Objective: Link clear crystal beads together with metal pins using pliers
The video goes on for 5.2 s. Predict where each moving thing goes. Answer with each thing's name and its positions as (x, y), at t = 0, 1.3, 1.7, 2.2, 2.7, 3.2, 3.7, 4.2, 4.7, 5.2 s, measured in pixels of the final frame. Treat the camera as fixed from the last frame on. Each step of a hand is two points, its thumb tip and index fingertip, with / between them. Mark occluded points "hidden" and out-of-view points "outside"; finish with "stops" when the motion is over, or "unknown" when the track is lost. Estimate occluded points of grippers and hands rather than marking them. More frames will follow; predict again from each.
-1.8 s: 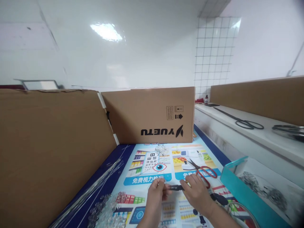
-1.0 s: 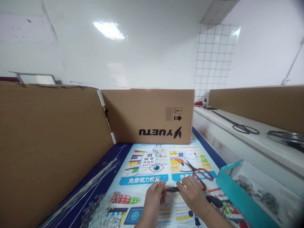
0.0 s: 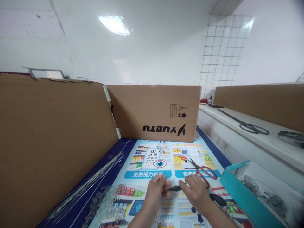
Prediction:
right hand: (185, 184)/(180, 183) (182, 193)/(181, 190) (183, 190)/(182, 187) (184, 186)/(179, 182) (184, 188)/(177, 184) (183, 188)/(177, 185) (183, 189)/(177, 185) (181, 190)/(177, 187) (180, 196)/(179, 194) (180, 196)/(179, 194)

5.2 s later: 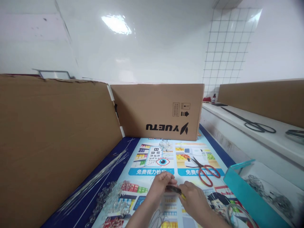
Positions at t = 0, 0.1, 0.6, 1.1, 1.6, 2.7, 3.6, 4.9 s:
yellow-handled needle-nose pliers: (178, 191) (178, 190) (180, 186) (180, 188) (180, 190) (182, 184) (182, 184) (181, 186)
clear crystal bead with metal pin: (170, 180) (169, 179) (168, 180) (168, 182) (168, 184) (164, 182) stops
left hand: (172, 172)/(174, 178) (169, 170)/(171, 175) (168, 170)/(170, 176) (170, 174)/(171, 180) (170, 175)/(171, 181) (173, 194)/(172, 202) (157, 213)/(159, 212) (165, 219)/(168, 220)
right hand: (183, 194)/(182, 192) (182, 193)/(181, 189) (184, 188)/(182, 182) (185, 190)/(183, 189) (187, 192)/(182, 191) (186, 186)/(183, 183) (186, 187)/(183, 184) (185, 189)/(181, 185)

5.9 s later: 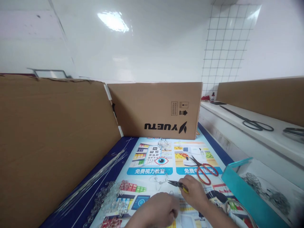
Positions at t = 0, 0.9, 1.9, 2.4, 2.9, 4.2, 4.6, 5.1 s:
yellow-handled needle-nose pliers: (179, 184) (179, 184) (178, 186) (178, 184) (176, 189) (175, 191) (177, 193) (178, 186)
clear crystal bead with metal pin: hidden (164, 179) (165, 180) (168, 180) (166, 181) (166, 184) (168, 188) (165, 182)
right hand: (184, 188)/(180, 184) (186, 185)/(180, 179) (184, 184)/(180, 181) (185, 182)/(180, 179) (184, 185)/(178, 182) (183, 189)/(178, 188) (182, 195)/(180, 195) (182, 188)/(179, 186)

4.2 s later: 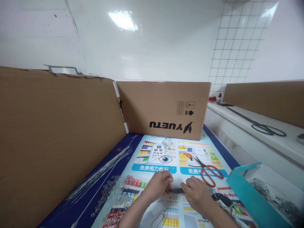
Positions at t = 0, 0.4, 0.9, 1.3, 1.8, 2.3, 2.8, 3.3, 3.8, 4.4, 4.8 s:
yellow-handled needle-nose pliers: (180, 191) (181, 192) (183, 186) (182, 184) (178, 189) (178, 191) (178, 192) (178, 191) (178, 191) (180, 195) (180, 194)
left hand: (172, 179)/(173, 183) (173, 184)/(175, 189) (170, 176)/(171, 183) (168, 174)/(169, 179) (173, 176)/(173, 184) (172, 179)/(173, 186) (172, 180)/(173, 186) (171, 179)/(173, 185) (171, 178)/(172, 184) (171, 181)/(171, 188) (171, 182)/(171, 188)
right hand: (187, 189)/(183, 188) (187, 195)/(184, 195) (186, 189)/(184, 186) (187, 185)/(184, 180) (186, 187)/(181, 183) (186, 188)/(180, 185) (186, 188)/(180, 185) (186, 189)/(181, 186) (185, 195)/(182, 193) (183, 198)/(184, 202) (183, 199)/(182, 201)

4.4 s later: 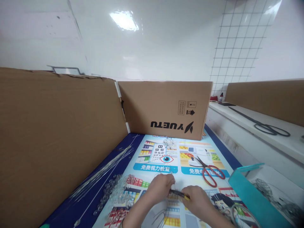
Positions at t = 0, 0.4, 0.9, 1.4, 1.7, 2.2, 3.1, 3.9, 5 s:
yellow-handled needle-nose pliers: (181, 194) (182, 194) (188, 183) (187, 183) (187, 183) (186, 183) (186, 182) (188, 181) (188, 184)
clear crystal bead with metal pin: (172, 186) (172, 186) (171, 178) (170, 178) (170, 178) (170, 178) (170, 178) hidden hidden
clear crystal bead with metal pin: hidden hidden hidden hidden hidden hidden hidden (175, 179) (181, 185)
left hand: (173, 181)/(173, 188) (173, 182)/(172, 188) (173, 191)/(174, 195) (174, 210)/(177, 209) (190, 227)/(190, 225) outside/(193, 222) (188, 224)/(189, 226) (174, 179)/(178, 178) (183, 187)/(182, 186)
right hand: (184, 198)/(185, 202) (184, 199)/(183, 201) (186, 185)/(184, 184) (185, 185)/(184, 183) (185, 186)/(184, 183) (185, 186)/(184, 183) (185, 186)/(183, 182) (186, 184)/(185, 180) (185, 187)/(186, 189)

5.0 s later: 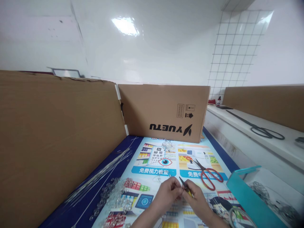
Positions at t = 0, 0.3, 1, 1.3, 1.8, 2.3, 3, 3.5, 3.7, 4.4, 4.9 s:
yellow-handled needle-nose pliers: (186, 187) (186, 186) (181, 187) (181, 188) (180, 189) (180, 189) (180, 188) (180, 189) (181, 191) (183, 185) (179, 191)
clear crystal bead with metal pin: (180, 188) (176, 181) (169, 180) (169, 180) (169, 182) (170, 182) (169, 181) (169, 181) (170, 182) (169, 177) (171, 183)
left hand: (182, 190)/(181, 189) (176, 180)/(177, 181) (170, 172)/(168, 175) (170, 173)/(171, 174) (171, 175)/(172, 176) (171, 175)/(172, 176) (169, 174)/(170, 175) (170, 175)/(173, 177) (171, 177)/(175, 180) (168, 170)/(169, 173) (174, 177)/(173, 180)
right hand: (183, 190)/(185, 192) (184, 189)/(183, 189) (188, 188)/(184, 182) (187, 188)/(183, 182) (186, 187)/(183, 183) (187, 187)/(183, 184) (187, 186)/(184, 185) (186, 190)/(183, 188) (186, 193)/(183, 194) (185, 188)/(184, 185) (186, 189)/(181, 185)

